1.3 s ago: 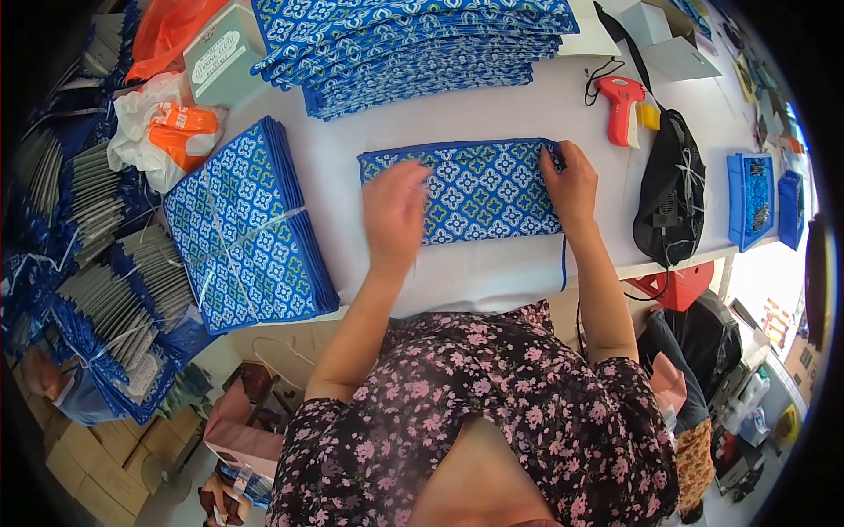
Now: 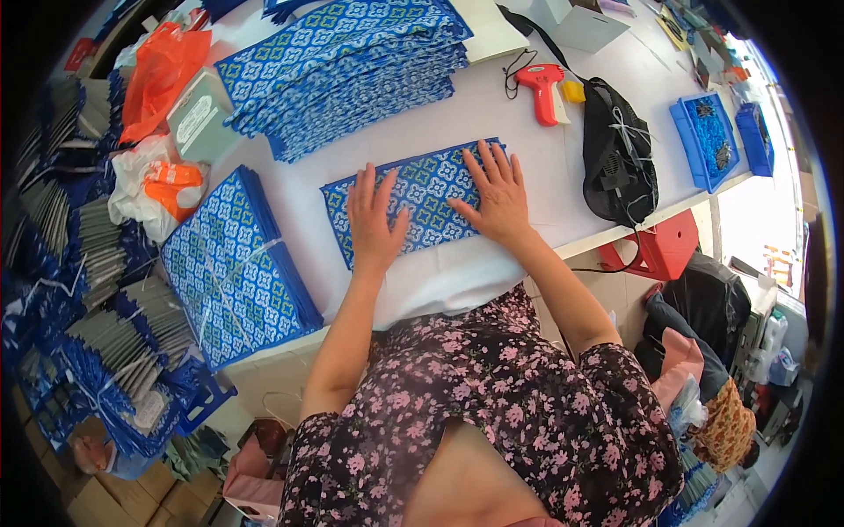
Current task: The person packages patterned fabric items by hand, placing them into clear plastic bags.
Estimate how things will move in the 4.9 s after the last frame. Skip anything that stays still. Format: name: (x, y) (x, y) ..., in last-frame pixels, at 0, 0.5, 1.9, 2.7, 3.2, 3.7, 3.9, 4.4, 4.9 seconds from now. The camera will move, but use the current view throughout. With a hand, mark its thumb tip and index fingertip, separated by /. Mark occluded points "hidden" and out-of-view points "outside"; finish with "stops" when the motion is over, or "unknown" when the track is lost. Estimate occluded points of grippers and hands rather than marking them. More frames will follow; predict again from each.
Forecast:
blue patterned fabric cover: (419, 202) (436, 179) hidden hidden (368, 53) stops
blue patterned fabric cover: (446, 279) (446, 279) (469, 202) (458, 204) (463, 228) (457, 241) stops
left hand: (403, 216)/(390, 179) (385, 228)/(390, 206) (399, 303)/(423, 283) (379, 246)/(381, 236) (377, 201)/(366, 207) (370, 218)/(357, 222) (369, 220)/(358, 224) (370, 220)/(362, 227) (391, 233)/(382, 226)
right hand: (453, 206)/(466, 156) (505, 191)/(491, 176) (538, 270)/(521, 249) (550, 213)/(550, 202) (534, 188)/(543, 184) (527, 195)/(539, 191) (529, 189)/(540, 189) (533, 186)/(545, 189) (524, 188)/(536, 193)

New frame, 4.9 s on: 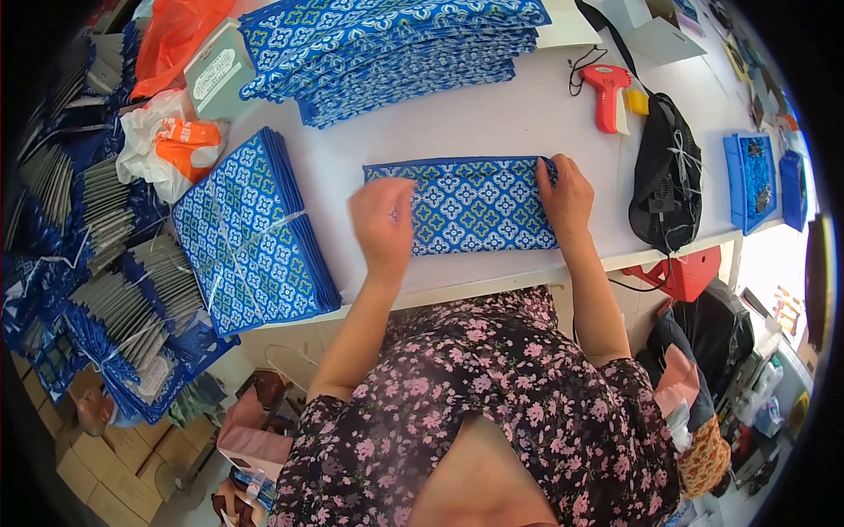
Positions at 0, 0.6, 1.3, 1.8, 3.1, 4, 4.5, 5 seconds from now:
blue patterned fabric cover: (464, 206) (457, 206) (439, 193) (449, 170) (402, 7) (406, 12) (394, 11) (385, 3)
stack of folded blue patterned covers: (398, 59) (398, 59) (398, 59) (398, 59) (398, 59) (398, 59) (397, 34) (389, 23)
left hand: (400, 190)/(392, 182) (428, 207)/(435, 175) (425, 199)/(405, 160) (402, 211)/(408, 188) (331, 58)/(343, 41) (300, 63)/(286, 47) (344, 95)/(315, 82) (335, 91)/(310, 72)
right hand: (540, 163)/(552, 170) (529, 166)/(539, 157) (472, 192)/(503, 154) (478, 215)/(475, 177) (495, 24)/(469, 3) (518, 20)/outside (464, 63)/(476, 49) (462, 48)/(473, 32)

